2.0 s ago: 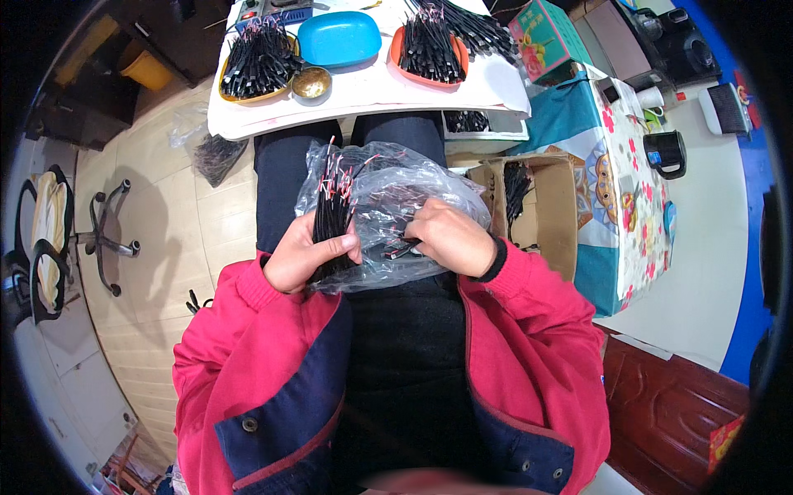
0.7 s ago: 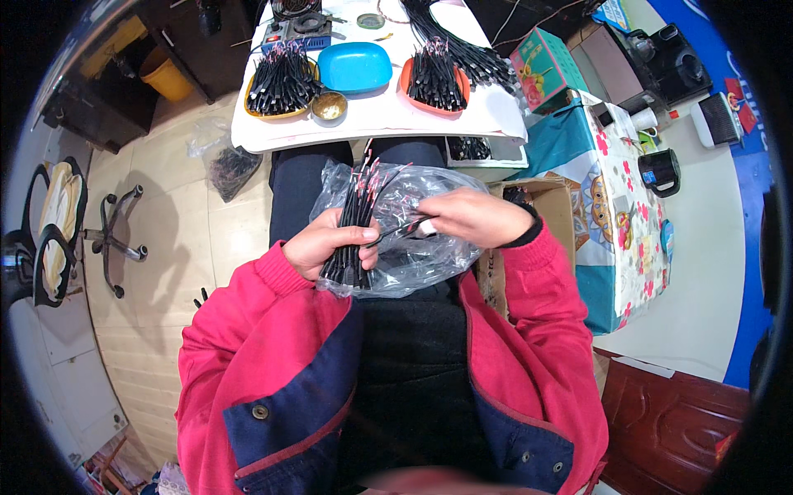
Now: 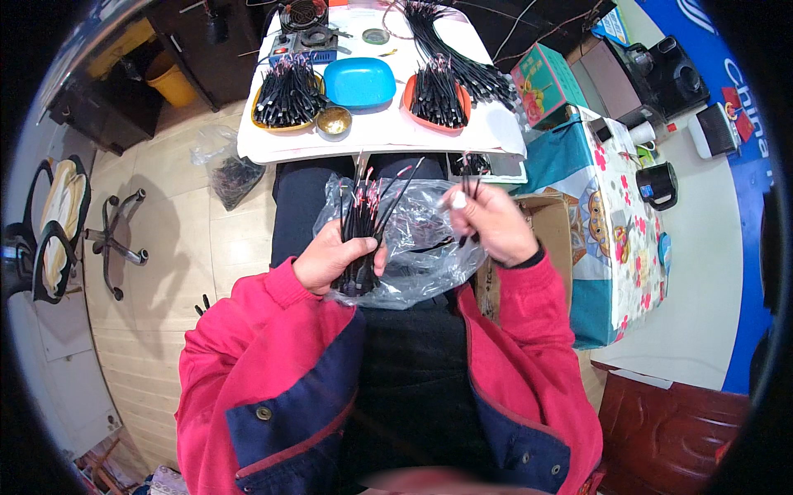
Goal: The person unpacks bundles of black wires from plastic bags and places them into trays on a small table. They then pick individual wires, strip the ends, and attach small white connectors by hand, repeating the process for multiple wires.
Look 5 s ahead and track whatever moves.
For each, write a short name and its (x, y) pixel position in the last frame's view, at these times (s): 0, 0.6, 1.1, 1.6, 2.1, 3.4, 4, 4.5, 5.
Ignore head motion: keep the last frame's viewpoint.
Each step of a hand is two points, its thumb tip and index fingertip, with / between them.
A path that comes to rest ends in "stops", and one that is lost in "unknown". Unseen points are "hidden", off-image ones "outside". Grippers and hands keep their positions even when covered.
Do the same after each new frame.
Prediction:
bundle of short black wires: (359, 235) (414, 230) (460, 197) (463, 201) (451, 195) (434, 101) (430, 100) (435, 99) hidden
left hand: (376, 242)/(380, 250) (370, 231)/(395, 221) (378, 190)/(419, 198) (381, 180)/(386, 189) (404, 168)/(428, 176) (421, 100)/(415, 98) (423, 93)/(416, 92) (419, 96)/(411, 86) (428, 95)/(428, 91)
right hand: (450, 191)/(441, 202) (414, 197)/(409, 210) (472, 166)/(468, 173) (467, 172)/(457, 163) (432, 178)/(428, 185) (428, 92)/(445, 104) (437, 94)/(438, 98) (461, 91)/(462, 92) (486, 85)/(462, 86)

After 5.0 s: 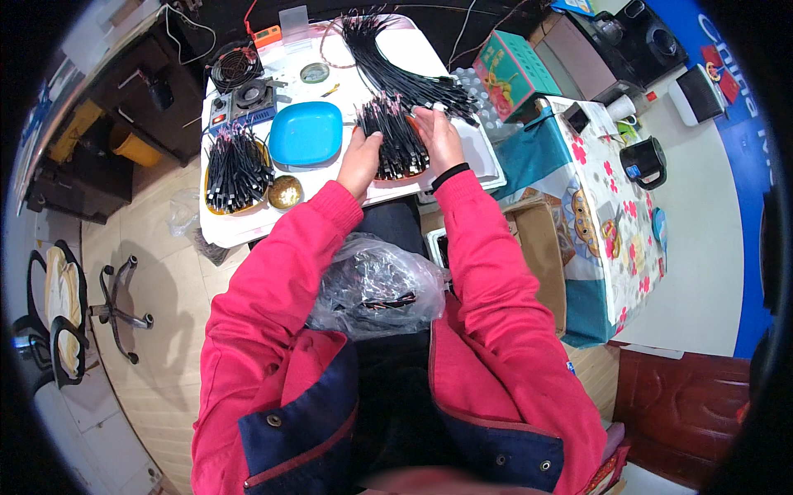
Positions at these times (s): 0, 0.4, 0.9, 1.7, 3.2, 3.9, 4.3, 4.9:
small bundle of short black wires: hidden hidden hidden hidden (384, 344) (372, 343) (358, 331) (374, 342)
left hand: (378, 134)/(379, 125) (376, 133)/(370, 120) (331, 278)/(325, 244) (306, 332)/(341, 327) (402, 351)/(413, 344) (388, 353)/(387, 359) (373, 329)/(369, 345) (381, 335)/(379, 356)
right hand: (440, 107)/(416, 109) (429, 119)/(417, 116) (398, 322)/(392, 316) (299, 270)/(289, 260) (420, 336)/(414, 307) (430, 289)/(414, 283) (447, 260)/(438, 256) (367, 336)/(359, 323)

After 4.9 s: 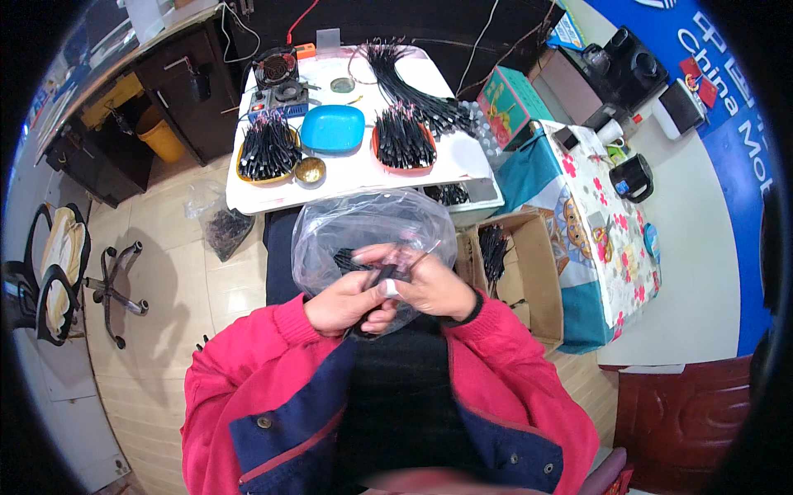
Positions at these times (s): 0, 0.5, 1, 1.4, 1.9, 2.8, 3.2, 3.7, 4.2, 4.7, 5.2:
clear plastic bag of wires: (374, 245) (374, 245) (374, 245) (374, 245) (374, 245) (374, 245) (378, 260) (273, 269) (141, 323) (210, 265) (206, 220)
small bundle of short black wires: (382, 287) (409, 242) (492, 129) (403, 132) (409, 140) (403, 138) hidden hidden hidden hidden hidden
left hand: (389, 280)/(384, 308) (368, 221)/(371, 249) (380, 250)/(408, 247) (395, 111)/(403, 117) (402, 119)/(398, 117) (385, 123)/(379, 119) (360, 294)/(371, 220) (196, 295)/(203, 269) (120, 324)/(121, 310) (197, 275)/(200, 267) (206, 223)/(205, 215)
right hand: (377, 274)/(369, 268) (390, 226)/(391, 238) (496, 97)/(490, 129) (407, 133)/(414, 137) (415, 118)/(408, 132) (428, 126)/(421, 129) (435, 292)/(418, 229) (410, 240)/(396, 218) (372, 261)/(366, 258) (393, 272)/(390, 274) (393, 280)/(390, 282)

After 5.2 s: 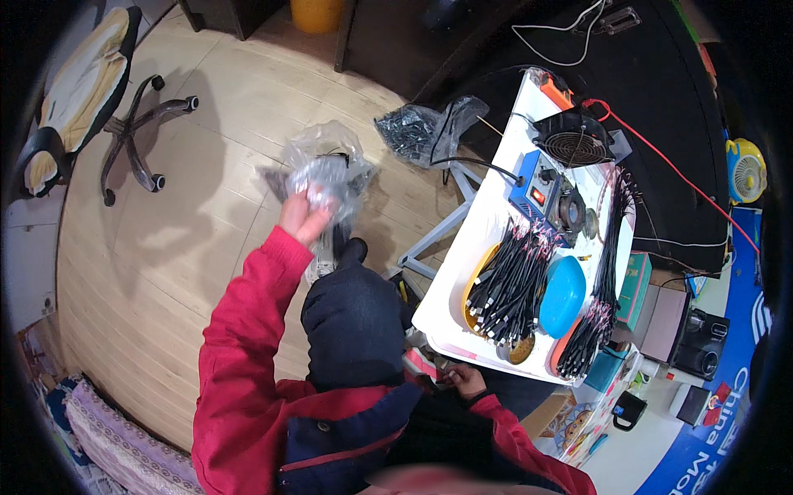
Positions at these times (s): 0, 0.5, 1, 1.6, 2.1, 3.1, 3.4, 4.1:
clear plastic bag of wires: (317, 188) (331, 160) (321, 147) stops
clear plastic bag of wires: (425, 131) (425, 131) (428, 127) (401, 167) (339, 233) outside outside outside
left hand: (311, 186)/(319, 177) (318, 166)/(304, 159) (435, 150)/(426, 142) (353, 157)/(357, 166) (278, 214)/(281, 239) unknown
right hand: (450, 375)/(446, 372) (443, 378)/(445, 366) (450, 377)/(453, 364) (443, 370)/(436, 367) (447, 371)/(441, 367) outside/(496, 464) (500, 461)/(498, 454) outside

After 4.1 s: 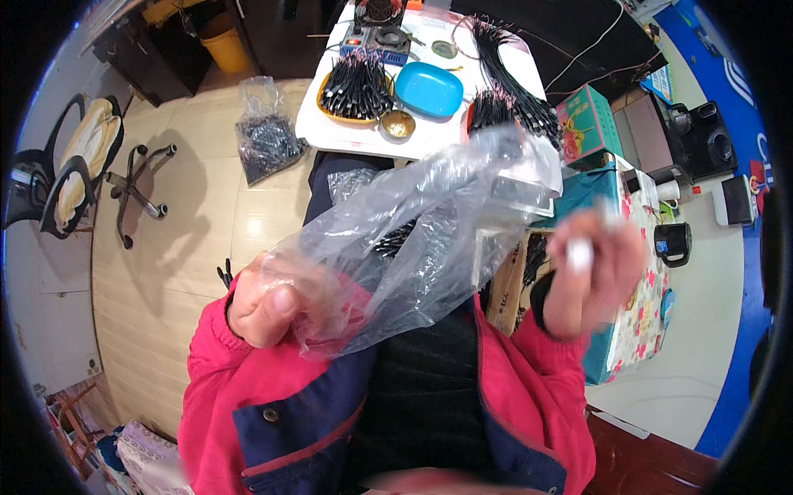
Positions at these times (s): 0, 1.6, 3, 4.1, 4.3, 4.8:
clear plastic bag of wires: (396, 241) (443, 257) (435, 222) (420, 216) (434, 214) (434, 214)
thick bundle of black wires: hidden hidden (423, 235) (466, 222) (461, 217) (456, 215)
left hand: (283, 292)/(310, 329) (402, 309)/(377, 324) (418, 239)/(427, 197) (393, 230)/(393, 225) (429, 239)/(433, 215) (426, 246)/(428, 241)
right hand: (573, 258)/(608, 207) (422, 242)/(429, 206) (425, 253)/(431, 213) (453, 242)/(466, 197) stops

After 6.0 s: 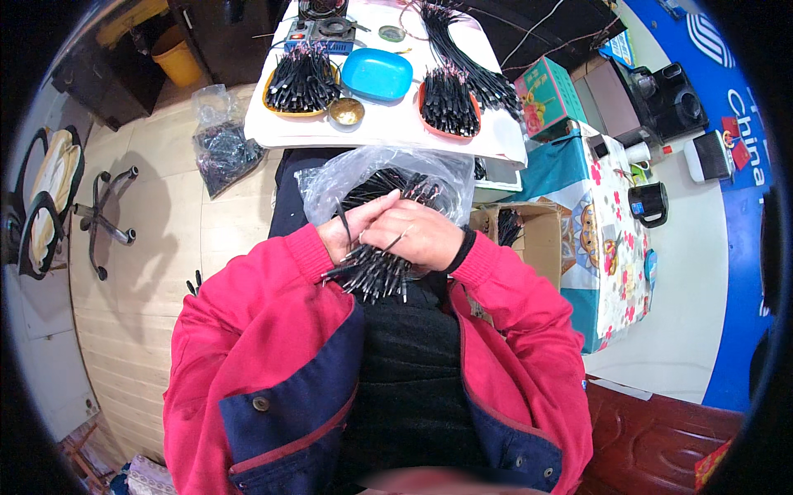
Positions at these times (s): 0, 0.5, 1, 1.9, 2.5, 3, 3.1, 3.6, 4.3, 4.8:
clear plastic bag of wires: (384, 196) (384, 196) (391, 191) (405, 195) stops
thick bundle of black wires: (382, 245) (382, 234) (381, 243) (399, 247) (390, 237) (393, 239) (395, 240) (397, 244) (386, 237) (385, 246)
left hand: (392, 196)/(418, 226) (381, 195)/(413, 212) (402, 238)/(413, 229) (413, 278)/(419, 259) (406, 256)/(419, 236) (406, 267)/(416, 251) (406, 275)/(419, 259) (405, 283)/(424, 263) (398, 252)/(416, 234) (402, 236)/(413, 224)
right hand: (386, 252)/(366, 239) (409, 266)/(377, 221) (447, 171)/(436, 165) (423, 184)/(407, 169) (478, 260)/(484, 246) (453, 231)/(452, 216) (447, 195)/(437, 189) (424, 218)/(416, 205) (450, 298)/(455, 288) (359, 244)/(343, 231)

